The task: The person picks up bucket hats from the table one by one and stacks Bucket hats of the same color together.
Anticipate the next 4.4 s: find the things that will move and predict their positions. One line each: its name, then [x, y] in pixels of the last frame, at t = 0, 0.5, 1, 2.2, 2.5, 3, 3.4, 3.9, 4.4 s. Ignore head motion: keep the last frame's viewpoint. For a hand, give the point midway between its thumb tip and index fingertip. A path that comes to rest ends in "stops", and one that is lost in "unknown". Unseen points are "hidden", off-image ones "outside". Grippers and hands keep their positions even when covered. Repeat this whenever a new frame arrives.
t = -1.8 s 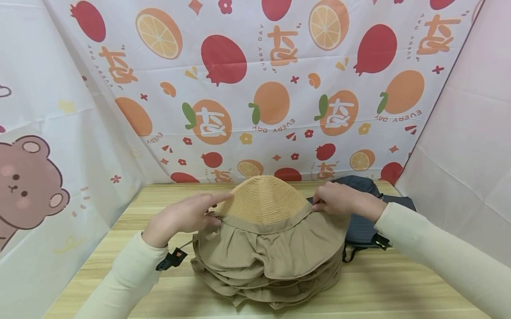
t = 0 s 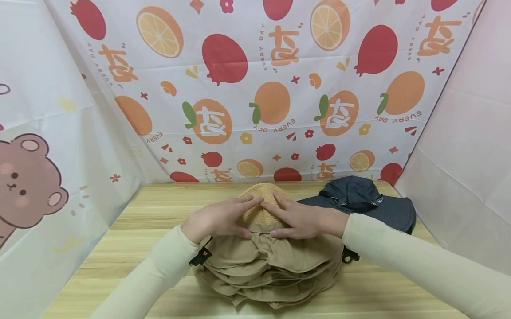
right hand: [252, 219] [252, 218] [253, 219] [253, 220] [254, 221] [257, 221] [275, 227] stops

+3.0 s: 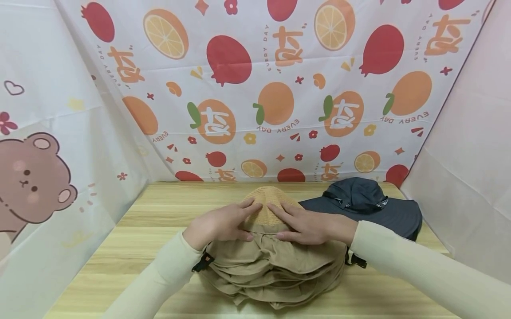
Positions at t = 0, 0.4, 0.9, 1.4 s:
left hand: [243, 221] [234, 226] stops
right hand: [260, 220] [277, 227] stops

